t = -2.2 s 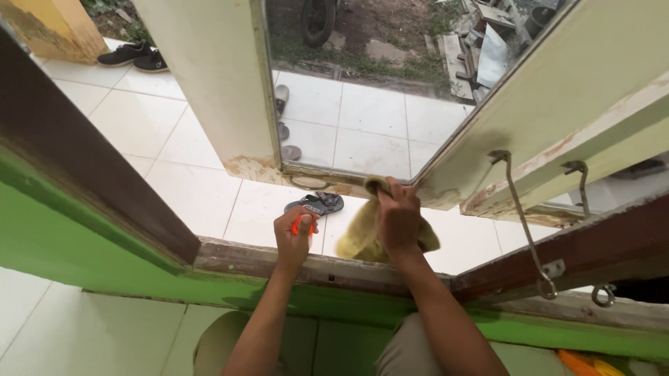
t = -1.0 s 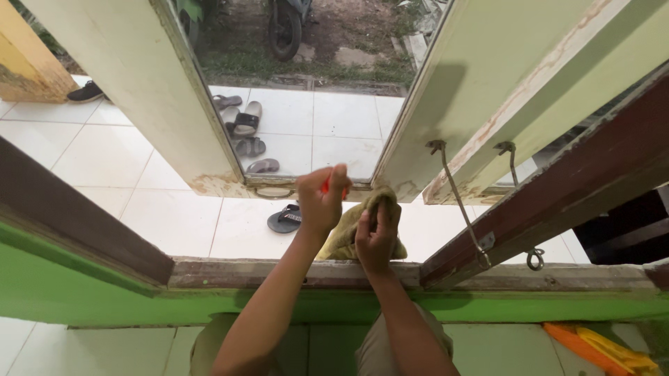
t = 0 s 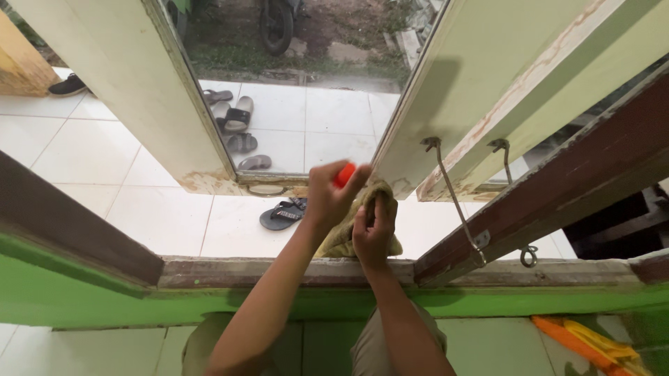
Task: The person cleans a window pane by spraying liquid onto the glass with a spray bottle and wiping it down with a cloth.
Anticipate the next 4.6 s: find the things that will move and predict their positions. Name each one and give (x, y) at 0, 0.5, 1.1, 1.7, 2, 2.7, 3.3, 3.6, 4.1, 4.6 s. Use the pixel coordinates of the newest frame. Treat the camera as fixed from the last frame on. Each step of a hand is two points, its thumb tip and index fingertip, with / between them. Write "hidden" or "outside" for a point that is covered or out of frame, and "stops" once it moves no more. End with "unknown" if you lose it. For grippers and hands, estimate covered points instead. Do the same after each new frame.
small orange spray bottle: (344, 175) (273, 226) (265, 229) (271, 230) (263, 230) (265, 222) (272, 226) stops
olive-yellow cloth: (350, 228) (325, 196) (308, 189) (312, 183) (301, 185) (315, 192) (314, 189) (311, 186) (314, 188) (307, 186)
left hand: (368, 171)/(349, 192) (276, 213)/(266, 208) (253, 206)/(262, 205) (272, 213)/(280, 221) (259, 209)/(270, 218) (271, 214)/(277, 223) (284, 218)/(280, 224) (285, 218)/(277, 226) (287, 220)/(281, 223) (286, 218)/(280, 221)
right hand: (364, 209)/(377, 190) (346, 146)/(364, 129) (303, 138)/(317, 119) (289, 139)/(290, 116) (336, 129)/(349, 106) (355, 139)/(372, 115) (352, 135)/(379, 112) (331, 122)/(342, 90) (347, 126)/(372, 101) (312, 126)/(315, 95)

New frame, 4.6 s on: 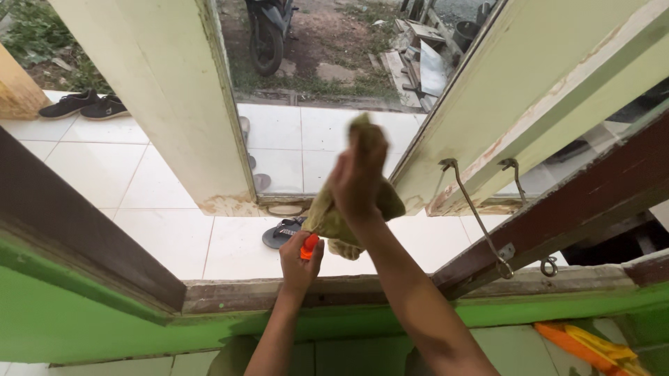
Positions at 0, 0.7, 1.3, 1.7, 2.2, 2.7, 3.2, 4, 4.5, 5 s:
small orange spray bottle: (309, 247) (311, 247) (311, 248) (312, 248) (312, 247) (313, 247) (314, 248) (327, 243) (323, 198) (272, 208)
olive-yellow cloth: (347, 207) (341, 207) (348, 215) (365, 225) (353, 222) (362, 231) (337, 222) (354, 223) (345, 213) (322, 217)
left hand: (322, 237)/(314, 240) (324, 238)/(314, 240) (324, 240)/(317, 239) (327, 240)/(318, 242) (326, 239)/(318, 240) (327, 240)/(318, 241) (328, 239)/(320, 240) (339, 234)/(329, 236) (331, 195)/(328, 203) (280, 199)/(292, 211)
right hand: (349, 149)/(358, 122) (335, 152)/(330, 130) (318, 173)/(318, 157) (337, 201)/(334, 191) (334, 180)/(333, 172) (341, 206)/(339, 200) (328, 184)/(323, 174) (355, 198)/(353, 186) (361, 178)/(357, 167) (339, 174)/(330, 163)

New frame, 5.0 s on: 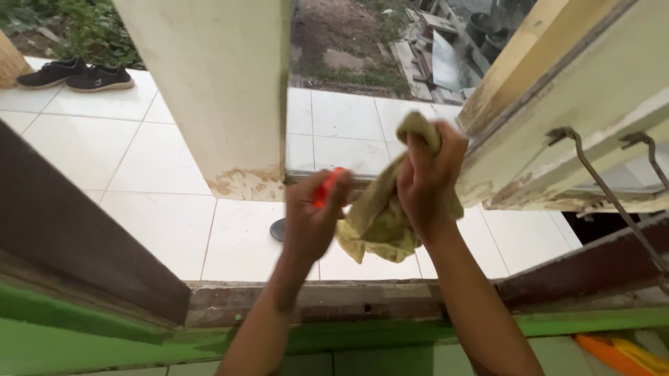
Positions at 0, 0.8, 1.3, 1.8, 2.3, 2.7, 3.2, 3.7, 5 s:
small orange spray bottle: (328, 190) (320, 200) (310, 192) (308, 200) (318, 196) (325, 197) (324, 198) (325, 201) (321, 193)
olive-yellow cloth: (387, 207) (383, 213) (357, 217) (365, 230) (372, 230) (425, 243) (351, 227) (431, 210) (377, 219)
left hand: (345, 177)/(352, 197) (323, 166)/(329, 195) (322, 171)/(329, 200) (315, 161)/(323, 193) (331, 166)/(328, 203) (340, 166)/(333, 207) stops
right hand: (412, 151)/(405, 134) (376, 143)/(371, 131) (340, 186)/(343, 181) (329, 184)/(329, 180) (381, 191)/(386, 193) (438, 202)/(435, 191) (367, 173)/(370, 168) (461, 152)/(468, 129) (379, 146)/(378, 131)

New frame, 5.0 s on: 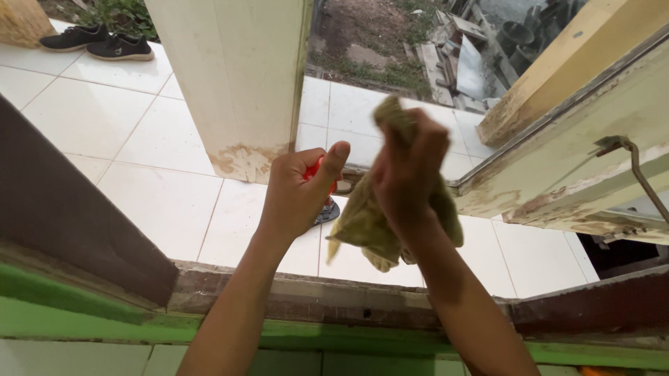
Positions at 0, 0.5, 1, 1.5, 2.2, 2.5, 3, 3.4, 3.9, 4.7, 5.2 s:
small orange spray bottle: (321, 175) (318, 174) (313, 173) (330, 194) (371, 185) (351, 192) (303, 187) (296, 178) (290, 177) (294, 176) (300, 181)
olive-yellow cloth: (379, 211) (389, 211) (356, 217) (360, 226) (381, 237) (392, 220) (378, 203) (369, 181) (342, 200) (336, 193) (349, 213)
left hand: (342, 147)/(330, 192) (338, 146)/(327, 190) (338, 149)/(335, 182) (328, 148)/(339, 188) (391, 150)/(386, 187) (365, 160)/(365, 188) (311, 141)/(319, 184) (309, 140)/(312, 186) (296, 134)/(307, 178) (294, 132)/(309, 174) (306, 139)/(316, 178)
right hand: (390, 133)/(390, 115) (453, 135)/(461, 99) (343, 158)/(341, 147) (378, 172)/(372, 163) (411, 188)/(408, 169) (441, 163)/(449, 139) (341, 101)/(351, 78) (423, 37)/(414, 7) (315, 115)/(314, 95) (320, 97)/(311, 62) (321, 167)/(313, 159)

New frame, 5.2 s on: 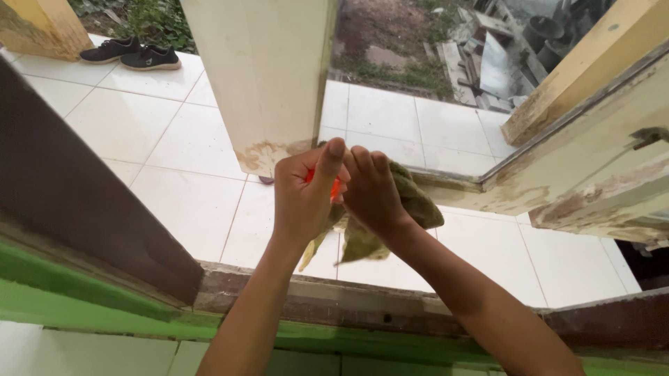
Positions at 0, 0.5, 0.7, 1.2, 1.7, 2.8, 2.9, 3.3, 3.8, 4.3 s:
small orange spray bottle: (327, 187) (330, 184) (328, 184) (328, 184) (325, 185) (312, 187) (317, 187) (329, 195) (350, 193) (425, 120)
olive-yellow cloth: (374, 217) (378, 227) (366, 217) (408, 184) (373, 214) (362, 226) (365, 227) (362, 241) (431, 256) (433, 224)
left hand: (335, 145)/(343, 183) (337, 139)/(344, 180) (334, 139)/(341, 181) (332, 140)/(341, 183) (330, 138)/(338, 180) (294, 128)/(325, 169) (301, 131)/(327, 173) (326, 135)/(339, 181) (343, 147)/(360, 187) (468, 7)/(441, 109)
right hand: (346, 170)/(339, 163) (350, 180)/(345, 178) (370, 173)/(363, 157) (497, 55)/(523, 1) (337, 160)/(332, 142) (341, 181)/(341, 174) (344, 183)/(343, 179) (374, 198)/(375, 191) (449, 210)/(445, 202) (504, 140)/(507, 98)

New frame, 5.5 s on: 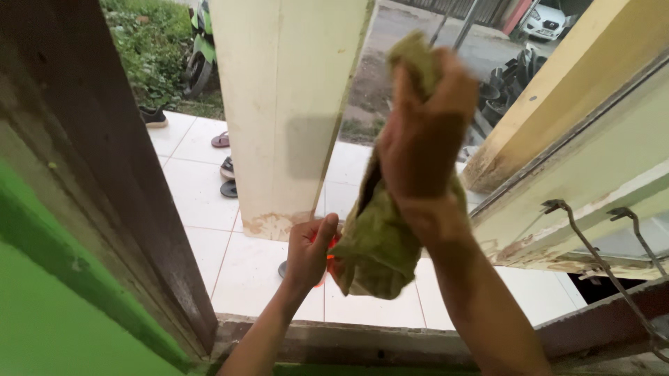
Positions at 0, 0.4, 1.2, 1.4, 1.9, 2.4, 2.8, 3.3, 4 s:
small orange spray bottle: (330, 252) (328, 258) (331, 262) (328, 267) (329, 272) (327, 272) (340, 266) (341, 259) (347, 283)
olive-yellow cloth: (387, 214) (364, 246) (379, 243) (371, 250) (370, 261) (368, 272) (392, 250) (381, 231) (366, 260)
left hand: (331, 219)/(336, 247) (328, 223)/(336, 254) (328, 226)/(339, 255) (326, 234)/(335, 264) (327, 240)/(335, 268) (327, 239)/(335, 268) (338, 235)/(343, 265) (340, 226)/(350, 254) (346, 250)/(352, 283)
right hand: (399, 73)/(396, 49) (343, 174)/(345, 162) (348, 164)/(346, 145) (341, 200)/(340, 185) (338, 235)/(342, 235) (345, 240)/(346, 234) (414, 187)/(414, 164) (362, 166)/(356, 141) (342, 208)/(341, 197)

